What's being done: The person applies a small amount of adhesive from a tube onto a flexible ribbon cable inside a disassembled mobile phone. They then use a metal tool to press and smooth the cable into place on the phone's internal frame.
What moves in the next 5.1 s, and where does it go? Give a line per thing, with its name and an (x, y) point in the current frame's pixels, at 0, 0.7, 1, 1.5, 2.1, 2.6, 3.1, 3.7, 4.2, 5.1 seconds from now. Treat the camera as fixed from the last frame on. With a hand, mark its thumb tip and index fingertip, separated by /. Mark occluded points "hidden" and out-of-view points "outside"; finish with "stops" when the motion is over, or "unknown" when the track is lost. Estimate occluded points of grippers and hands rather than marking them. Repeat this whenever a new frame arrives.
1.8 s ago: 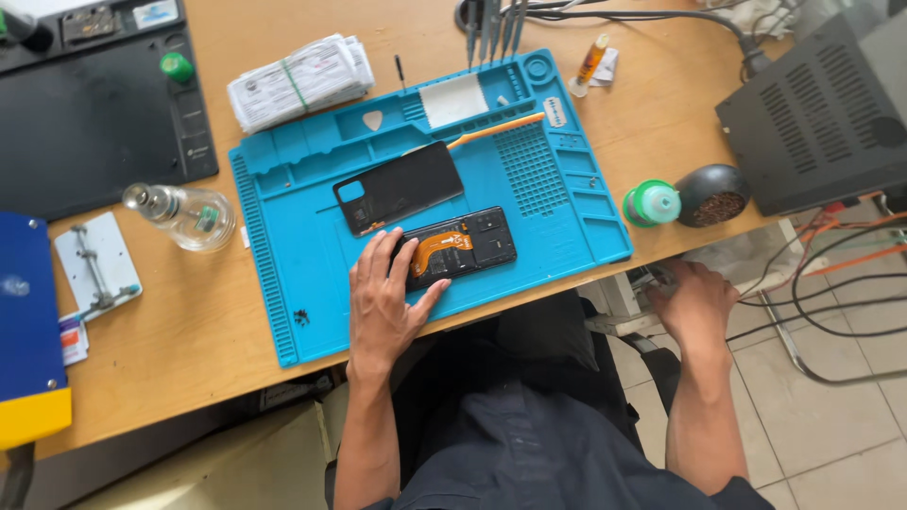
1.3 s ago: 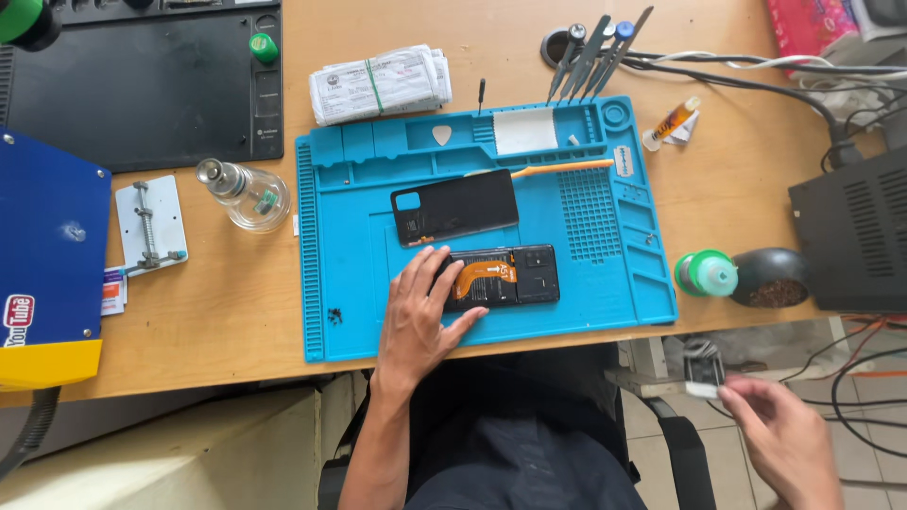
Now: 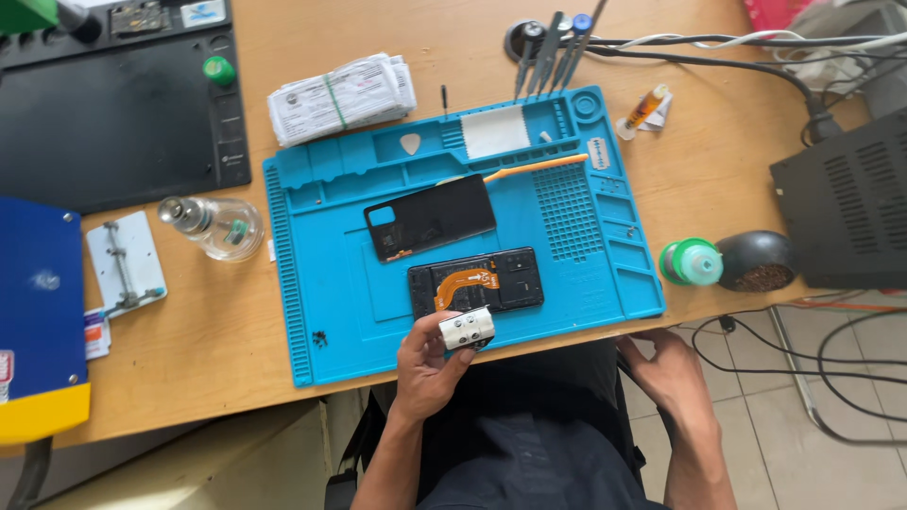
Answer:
black and white adhesive tube: (466, 330) (511, 358) (505, 348) (489, 307) (492, 320) (492, 316) (483, 312) (490, 313) (497, 315) (491, 325)
small black tube cap: hidden hidden (499, 308) (486, 258) (491, 307) (491, 282) (480, 274) (478, 275) (490, 280) (482, 290)
left hand: (470, 353)/(458, 318) (509, 399)/(506, 349) (497, 385)/(496, 371) (478, 352)/(490, 354) (494, 349)/(491, 347) (485, 349)/(477, 346) (482, 345)/(483, 335) (493, 357)/(485, 345) (491, 342)/(488, 341) (498, 366)/(485, 341)
right hand: (620, 335)/(625, 335) (515, 376)/(519, 353) (510, 390)/(525, 375) (502, 347)/(508, 343) (500, 347)/(503, 342) (492, 355)/(491, 348) (495, 347)/(496, 339) (501, 346)/(503, 337) (506, 343)/(506, 334) (495, 347)/(497, 335)

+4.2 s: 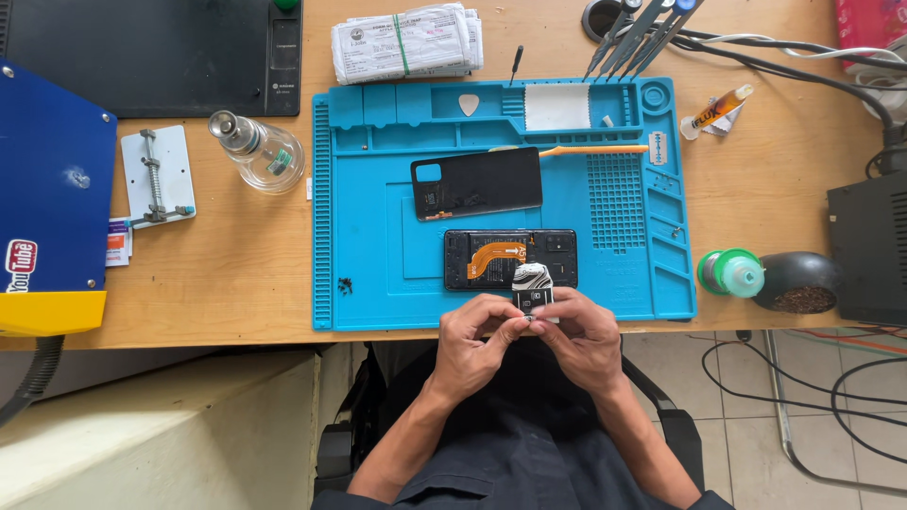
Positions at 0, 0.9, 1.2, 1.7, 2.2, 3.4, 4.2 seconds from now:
black and white adhesive tube: (533, 290) (525, 299) (524, 295) (524, 293) (529, 288) (567, 295) (545, 331)
small black tube cap: (531, 255) (523, 264) (521, 262) (525, 259) (528, 269) (533, 288) hidden
left hand: (525, 316)/(521, 314) (528, 340)/(519, 313) (518, 322)/(517, 307) (518, 324)/(514, 312) (521, 310)/(514, 308) (537, 325)/(539, 299) (529, 340)/(526, 338)
right hand: (536, 321)/(537, 312) (524, 323)/(528, 311) (525, 319)/(530, 307) (524, 323)/(526, 307) (525, 314)/(526, 300) (570, 308)/(570, 289) (527, 357)/(531, 288)

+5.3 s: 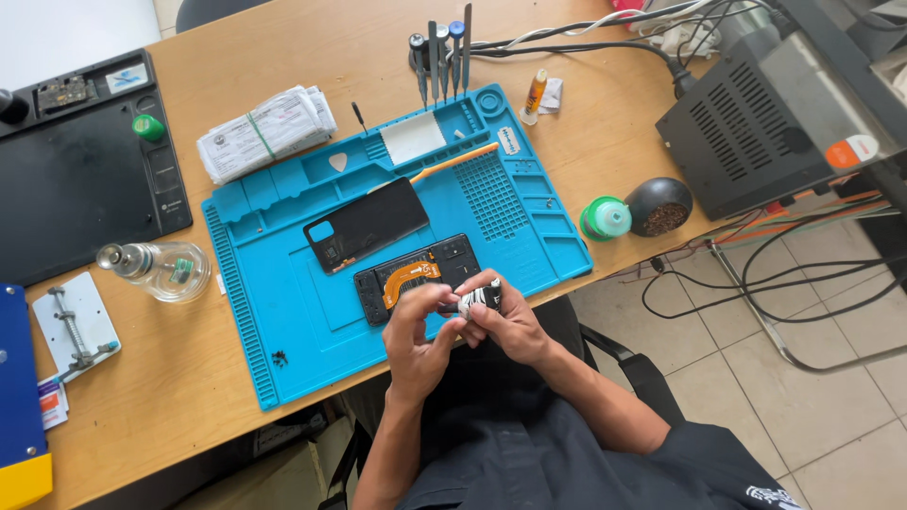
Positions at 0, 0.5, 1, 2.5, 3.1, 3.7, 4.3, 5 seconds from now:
black and white adhesive tube: (480, 297) (478, 313) (471, 316) (460, 336) (472, 330) (461, 339) (449, 320) (462, 345)
small black tube cap: (448, 307) hidden hidden (429, 343) (442, 342) (430, 337) (417, 332) hidden
left hand: (464, 315)/(446, 287) (456, 323)/(440, 303) (450, 323)/(450, 316) (438, 349)/(435, 343) (449, 352)/(440, 342) (430, 342)/(431, 368) (426, 340)/(420, 329) (429, 343)/(426, 369)
right hand: (473, 308)/(459, 293) (470, 323)/(456, 312) (463, 324)/(448, 317) (462, 388)/(446, 371) (467, 302)/(447, 335) (455, 351)/(435, 347) (486, 289)/(457, 312) (464, 354)/(460, 347)

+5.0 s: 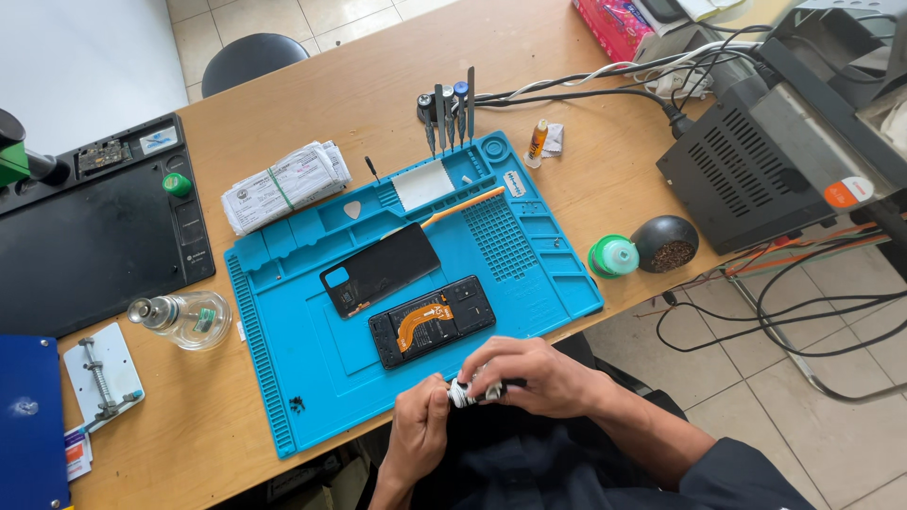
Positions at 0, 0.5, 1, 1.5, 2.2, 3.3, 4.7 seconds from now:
black and white adhesive tube: (476, 391) (460, 378) (462, 376) (481, 375) (479, 370) (491, 402) (507, 426)
left hand: (443, 389)/(441, 415) (424, 383)/(418, 414) (431, 383)/(431, 401) (441, 374)/(435, 422) (448, 379)/(452, 366) (460, 391)/(445, 420) (479, 448)/(460, 447)
right hand: (479, 401)/(474, 394) (474, 409)/(468, 357) (493, 422)/(467, 370) (475, 396)/(486, 317) (471, 390)/(458, 338) (475, 427)/(468, 404) (496, 458)/(478, 439)

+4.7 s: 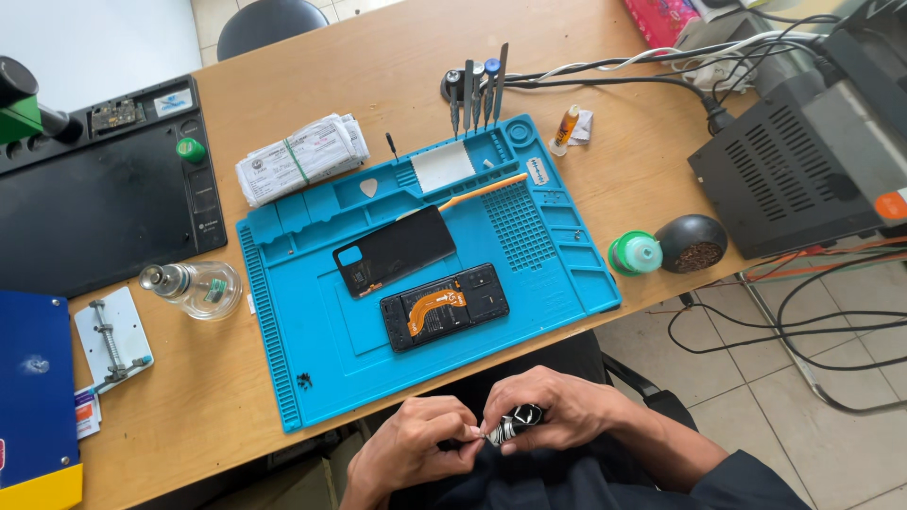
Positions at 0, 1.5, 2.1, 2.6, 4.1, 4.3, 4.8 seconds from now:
black and white adhesive tube: (514, 422) (526, 450) (617, 360) (525, 327) (455, 380) (454, 380) (479, 360)
small black tube cap: hidden (466, 458) hidden hidden (355, 339) (355, 339) (384, 353)
left hand: (485, 441)/(466, 439) (470, 455)/(442, 473) (358, 430)/(347, 424) (374, 332)/(368, 323) (424, 377)/(407, 360) (422, 377)/(405, 358) (393, 362)/(371, 341)
right hand: (501, 453)/(485, 432) (513, 475)/(500, 455) (603, 379)/(595, 353) (508, 331)/(514, 306) (440, 386)/(447, 370) (438, 385)/(447, 370) (463, 375)/(470, 350)

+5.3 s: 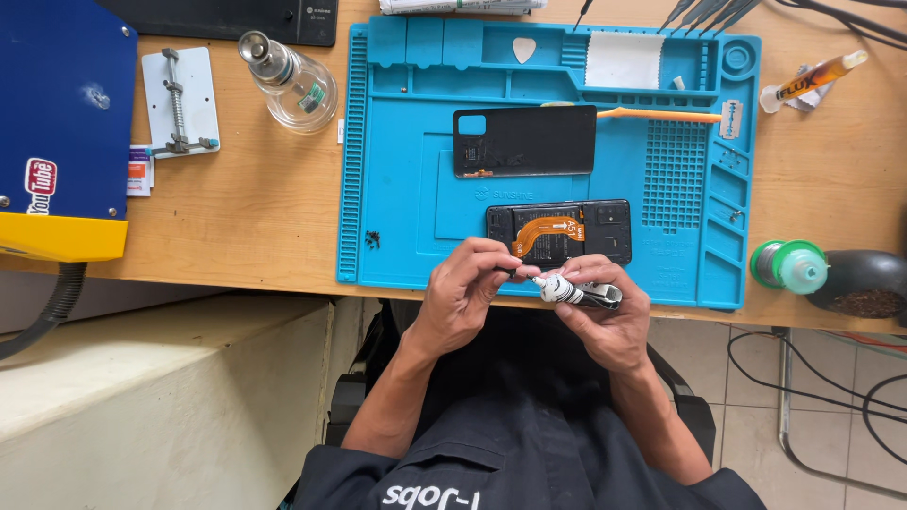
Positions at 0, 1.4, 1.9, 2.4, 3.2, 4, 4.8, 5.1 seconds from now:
black and white adhesive tube: (577, 293) (606, 314) (605, 316) (603, 317) (601, 336) (594, 339) (594, 342) (606, 349)
small black tube cap: (513, 272) hidden hidden hidden (546, 309) (537, 304) (538, 306) (542, 318)
left hand: (506, 272)/(519, 261) (550, 314)/(561, 307) (554, 316)/(569, 310) (549, 319)/(568, 316) (533, 307)/(548, 299) (545, 314)/(528, 313) (530, 296)/(520, 320) (537, 316)/(534, 320)
right hand: (557, 300)/(572, 278) (594, 342)/(615, 313) (589, 341)/(614, 314) (580, 336)/(606, 315) (577, 336)/(597, 329) (577, 336)/(581, 334) (575, 342)/(582, 341) (585, 350)/(595, 345)

